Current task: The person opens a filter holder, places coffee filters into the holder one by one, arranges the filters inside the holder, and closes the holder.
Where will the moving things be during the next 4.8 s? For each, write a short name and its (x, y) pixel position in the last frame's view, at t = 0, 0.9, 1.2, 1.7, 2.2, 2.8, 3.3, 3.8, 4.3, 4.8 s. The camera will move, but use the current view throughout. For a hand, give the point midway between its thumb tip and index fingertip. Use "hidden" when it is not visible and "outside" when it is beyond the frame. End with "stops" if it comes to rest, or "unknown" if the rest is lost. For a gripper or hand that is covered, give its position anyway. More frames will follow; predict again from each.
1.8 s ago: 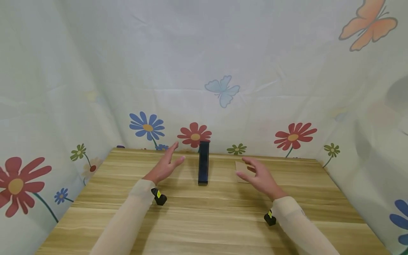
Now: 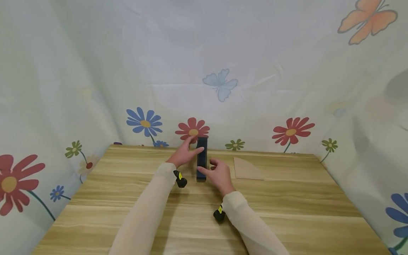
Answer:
black filter holder with clear hinged lid: (201, 159) (202, 158) (202, 158) (202, 158) (203, 158) (206, 158) (206, 159) (206, 165) (207, 174) (206, 183)
left hand: (203, 141) (208, 144) (210, 146) (209, 146) (209, 145) (211, 144) (209, 146) (207, 153) (203, 167) (201, 178)
right hand: (206, 162) (202, 162) (202, 162) (202, 163) (203, 166) (208, 165) (209, 167) (212, 173) (214, 179) (213, 187)

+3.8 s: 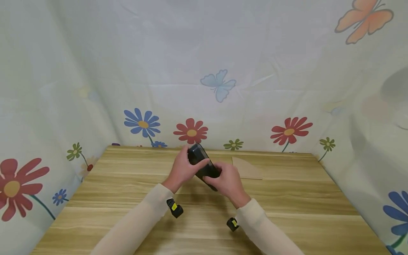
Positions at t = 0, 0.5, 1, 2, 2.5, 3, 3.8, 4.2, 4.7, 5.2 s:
black filter holder with clear hinged lid: (203, 166) (204, 174) (204, 183) (202, 197) (201, 198) (200, 198) (200, 198) (201, 202) stops
left hand: (205, 154) (201, 168) (199, 179) (198, 195) stops
right hand: (209, 173) (211, 179) (211, 188) (209, 201) (208, 201) (207, 201) (206, 200) (195, 185) (186, 186) (187, 185)

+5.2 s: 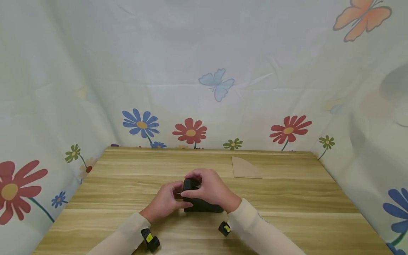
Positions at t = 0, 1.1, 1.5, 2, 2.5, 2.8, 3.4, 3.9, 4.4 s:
right hand: (187, 185) (195, 181) (208, 178) (222, 176) (233, 177) (237, 178) (244, 181) (247, 182) (249, 183)

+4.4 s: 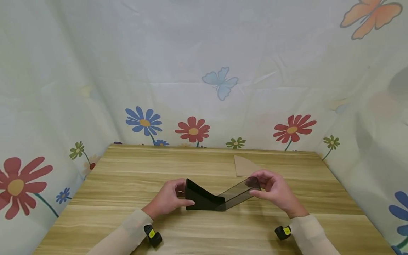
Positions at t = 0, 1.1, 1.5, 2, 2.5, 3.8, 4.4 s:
right hand: (252, 183) (252, 184) (254, 171) (251, 161) (248, 161) stops

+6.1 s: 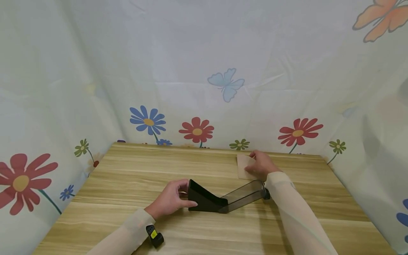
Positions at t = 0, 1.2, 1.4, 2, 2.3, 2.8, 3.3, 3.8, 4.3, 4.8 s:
brown paper coffee filter: (247, 169) (247, 169) (247, 169) (251, 167) (253, 165) (253, 162) (251, 155) (248, 155) (244, 157) (236, 161)
right hand: (249, 162) (250, 162) (250, 162) (254, 159) (257, 158) (255, 158) (255, 153) (253, 153) (252, 152) (245, 158)

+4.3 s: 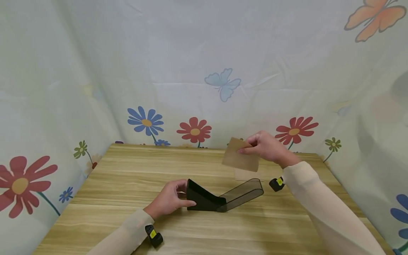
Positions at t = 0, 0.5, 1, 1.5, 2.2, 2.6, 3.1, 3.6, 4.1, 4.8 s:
brown paper coffee filter: (241, 156) (233, 159) (227, 167) (220, 174) (215, 185) (213, 187) (210, 191) (208, 191) stops
right hand: (249, 151) (242, 156) (238, 163) (231, 171) (223, 182) (220, 185) (217, 189) (215, 192) (215, 193) (212, 194)

